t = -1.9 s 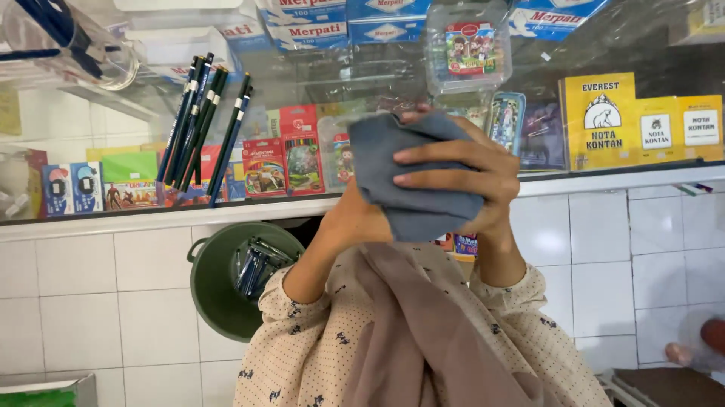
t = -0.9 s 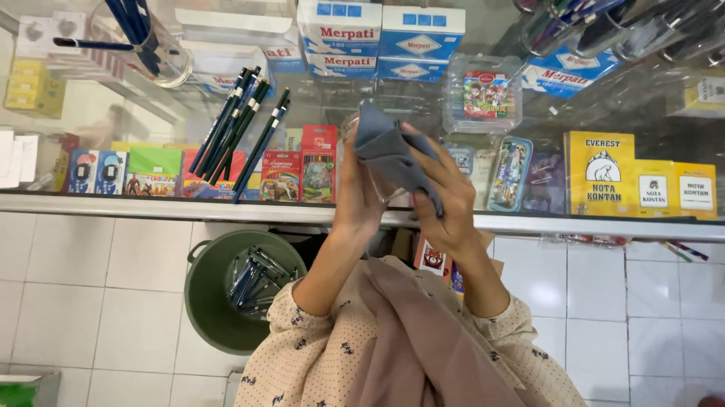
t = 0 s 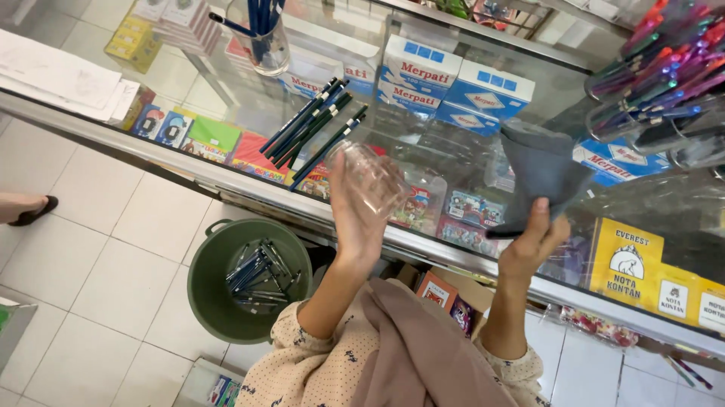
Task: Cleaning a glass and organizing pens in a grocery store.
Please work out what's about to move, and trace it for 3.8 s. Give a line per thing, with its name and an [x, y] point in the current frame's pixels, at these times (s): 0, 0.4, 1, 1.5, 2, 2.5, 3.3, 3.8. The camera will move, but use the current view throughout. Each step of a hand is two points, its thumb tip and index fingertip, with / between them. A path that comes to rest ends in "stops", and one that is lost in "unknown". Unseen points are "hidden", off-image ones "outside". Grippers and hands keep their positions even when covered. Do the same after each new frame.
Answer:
blue-grey cloth: [539, 175] [396, 183] [398, 189] stops
clear drinking glass: [369, 179] [338, 183] [433, 179] [490, 155] stops
bunch of dark green and blue pencils: [313, 130] [313, 130] [313, 130] [313, 130] [321, 122] [335, 112] [561, 73] [518, 113]
left hand: [340, 159]/[371, 150] [297, 170]/[337, 157] [401, 170]/[434, 171] [337, 155]/[310, 114] [316, 142]/[301, 108] [320, 118]/[320, 114] [535, 121]/[552, 77] [529, 107]/[531, 84]
right hand: [537, 208]/[535, 203] [380, 224]/[380, 178] [465, 180]/[454, 159] [511, 140]/[506, 140] [503, 139]/[498, 138] [522, 122]/[524, 109] [550, 100]/[550, 68] [552, 94]/[555, 61]

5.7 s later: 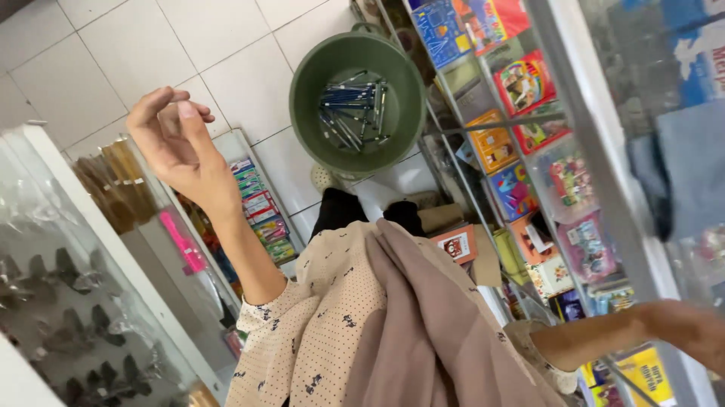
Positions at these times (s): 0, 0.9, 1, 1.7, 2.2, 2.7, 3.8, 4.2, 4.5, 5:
bunch of dark blue pencils: [357, 116] [357, 116] [357, 116] [357, 116] [357, 116] [357, 116] [347, 127] [309, 114] [312, 124] [323, 118]
left hand: [188, 102]/[173, 91] [285, 56]/[287, 51] [289, 55]/[291, 51] [206, 193]/[235, 192] [235, 151]/[241, 136] [309, 84]/[319, 81] [328, 127]/[333, 121] [294, 89]/[311, 93] [297, 94]/[315, 102] [313, 112]/[320, 122]
right hand: outside/[719, 260] [372, 121]/[367, 109] [370, 124]/[369, 111] [323, 205]/[314, 189] [247, 174]/[236, 169] [241, 240]/[237, 255] [345, 103]/[349, 101] [361, 100]/[370, 100] [352, 97]/[343, 80] [347, 95]/[350, 75]

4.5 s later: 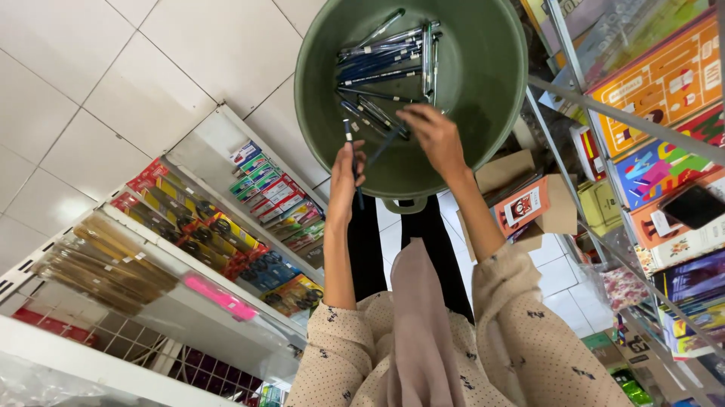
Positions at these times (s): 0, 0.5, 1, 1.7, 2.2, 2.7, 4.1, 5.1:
bunch of dark blue pencils: [353, 158] [366, 145] [353, 150] [343, 158] [334, 151] [363, 154] [413, 167] outside
left hand: [346, 146]/[363, 143] [371, 159]/[377, 164] [354, 154]/[365, 153] [346, 158]/[357, 168] [342, 156]/[348, 159] [365, 158]/[373, 157] [419, 150]/[423, 152] outside
right hand: [412, 126]/[400, 112] [400, 121]/[400, 100] [424, 116]/[422, 106] [413, 85]/[413, 71] [418, 89]/[419, 78] [405, 143]/[406, 137] [451, 201]/[446, 181] outside

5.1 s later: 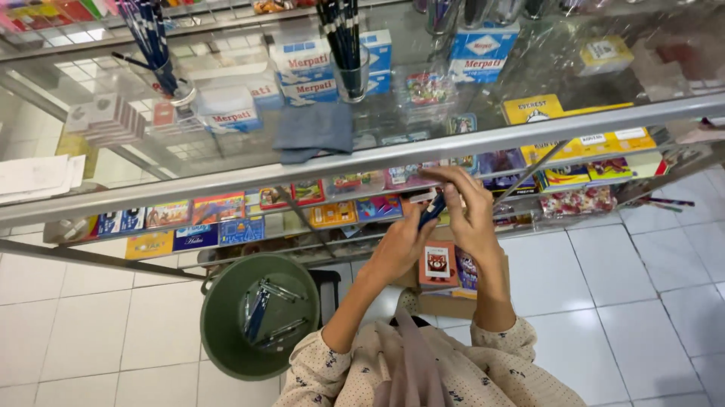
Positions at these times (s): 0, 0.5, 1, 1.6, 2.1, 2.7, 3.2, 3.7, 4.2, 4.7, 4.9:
clear drinking glass: [352, 79] [352, 79] [352, 79] [352, 79] [352, 79] [341, 83] [373, 13] outside outside stops
bunch of dark green and blue pencils: [342, 36] [342, 36] [342, 36] [342, 36] [342, 36] [338, 45] outside outside outside stops
bunch of dark blue pencils: [432, 209] [480, 167] [469, 131] [336, 25] [333, 35] [347, 34] outside outside outside outside outside
left hand: [434, 223]/[424, 210] [477, 189]/[465, 177] [434, 154]/[436, 130] [330, 56]/[327, 41] [321, 51]/[316, 41] [322, 61]/[321, 58] [334, 107]/[321, 89] [333, 131]/[318, 111] stops
right hand: [448, 180]/[436, 167] [489, 169]/[483, 152] [462, 136]/[466, 127] [324, 23]/[327, 12] [335, 37]/[340, 27] [340, 82]/[339, 64] [372, 12]/[374, 7] outside outside outside outside

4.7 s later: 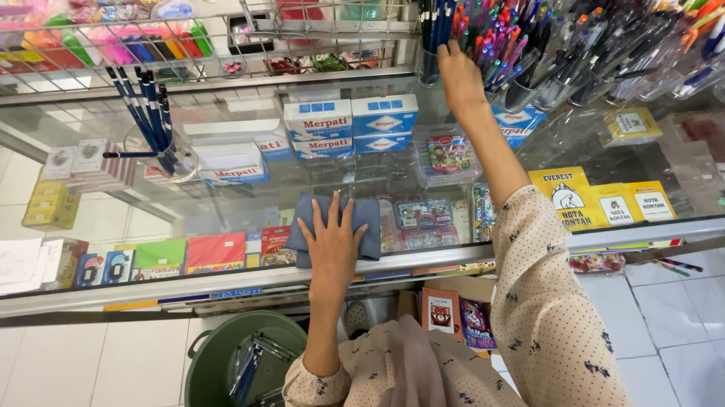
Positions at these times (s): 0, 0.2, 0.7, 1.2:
blue-grey cloth: [333, 230] [333, 230] [333, 230] [318, 235]
bunch of dark blue pencils: [443, 26] [441, 26] [428, 30] [428, 30]
left hand: [365, 226]/[349, 200] [364, 227]/[348, 201] [339, 226]/[320, 201] [264, 242]/[264, 243]
right hand: [455, 77]/[445, 56] [452, 77]/[443, 53] [338, 209]/[326, 168] [272, 208]/[272, 191]

